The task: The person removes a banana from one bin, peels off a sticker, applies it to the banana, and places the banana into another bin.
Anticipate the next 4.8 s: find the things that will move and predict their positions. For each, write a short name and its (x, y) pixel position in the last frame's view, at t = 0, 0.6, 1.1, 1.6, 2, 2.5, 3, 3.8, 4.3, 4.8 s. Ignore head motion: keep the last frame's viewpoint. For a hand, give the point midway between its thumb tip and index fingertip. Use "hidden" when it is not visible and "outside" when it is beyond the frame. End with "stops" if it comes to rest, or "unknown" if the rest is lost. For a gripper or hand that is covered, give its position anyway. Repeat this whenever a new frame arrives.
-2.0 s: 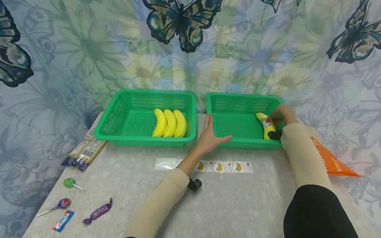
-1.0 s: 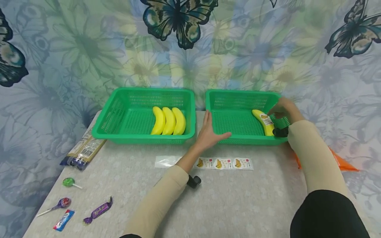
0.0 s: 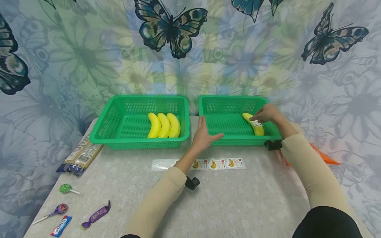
left hand: (208, 124) (201, 123) (148, 126) (102, 126) (100, 126) stops
right hand: (248, 119) (242, 120) (233, 120) (226, 122) (222, 123) (215, 123) (191, 118) (158, 109) (149, 110) (151, 115)

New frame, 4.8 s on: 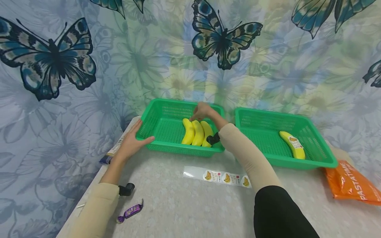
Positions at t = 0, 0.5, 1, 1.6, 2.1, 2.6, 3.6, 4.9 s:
yellow banana: (190, 132) (189, 132) (187, 133) (187, 133) (188, 129) (192, 124) (206, 127) (236, 189)
right hand: (189, 121) (186, 126) (181, 128) (181, 127) (183, 125) (187, 120) (201, 121) (227, 177)

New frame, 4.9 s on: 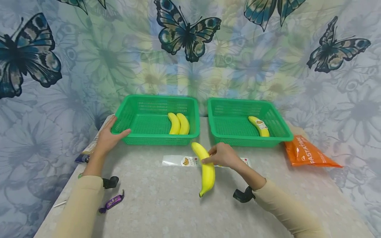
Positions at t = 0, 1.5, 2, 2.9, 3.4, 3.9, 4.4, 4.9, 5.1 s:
yellow banana: (207, 169) (216, 193) stops
purple wrapped candy: (113, 202) (113, 202) (113, 202) (121, 195) (122, 199) stops
right hand: (200, 160) (209, 181) stops

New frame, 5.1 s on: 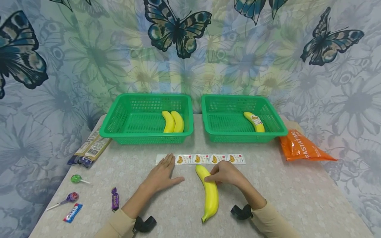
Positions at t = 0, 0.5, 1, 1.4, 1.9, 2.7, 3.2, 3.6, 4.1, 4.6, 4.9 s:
white banana sticker: (184, 159) (184, 159) (184, 159) (184, 159) (184, 159) (183, 160) (186, 159) (188, 157) (194, 154) (197, 154) (199, 154)
right hand: (202, 179) (189, 157) (177, 158) (176, 160) (176, 161) (176, 159) (180, 157) (184, 152) (189, 148) (193, 148) (195, 149)

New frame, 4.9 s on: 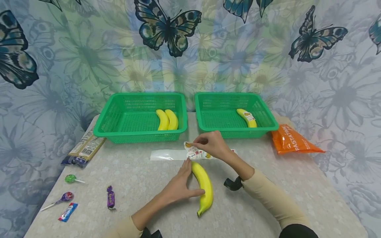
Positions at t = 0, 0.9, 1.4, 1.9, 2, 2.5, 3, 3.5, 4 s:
white banana sticker: (192, 150) (198, 160) (201, 173) stops
right hand: (188, 145) (195, 154) (198, 167) (199, 171) stops

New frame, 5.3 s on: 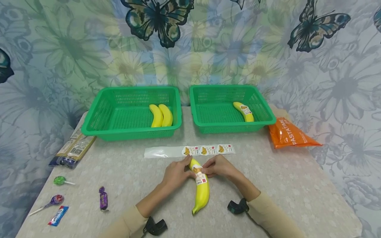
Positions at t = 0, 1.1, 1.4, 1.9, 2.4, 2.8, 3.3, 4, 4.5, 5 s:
yellow banana: (202, 185) (202, 185) (202, 185) (202, 185) (202, 185) (202, 185) (202, 185) (202, 185) (206, 178) (224, 162)
white banana sticker: (199, 175) (200, 175) (200, 175) (200, 175) (200, 175) (200, 175) (200, 175) (198, 175) (204, 168) (222, 153)
left hand: (190, 165) (191, 172) (191, 174) (190, 171) (193, 137) (197, 119) (198, 113) (198, 111) unknown
right hand: (196, 170) (196, 171) (195, 173) (195, 173) (195, 173) (195, 173) (194, 173) (194, 171) (200, 166) (218, 150)

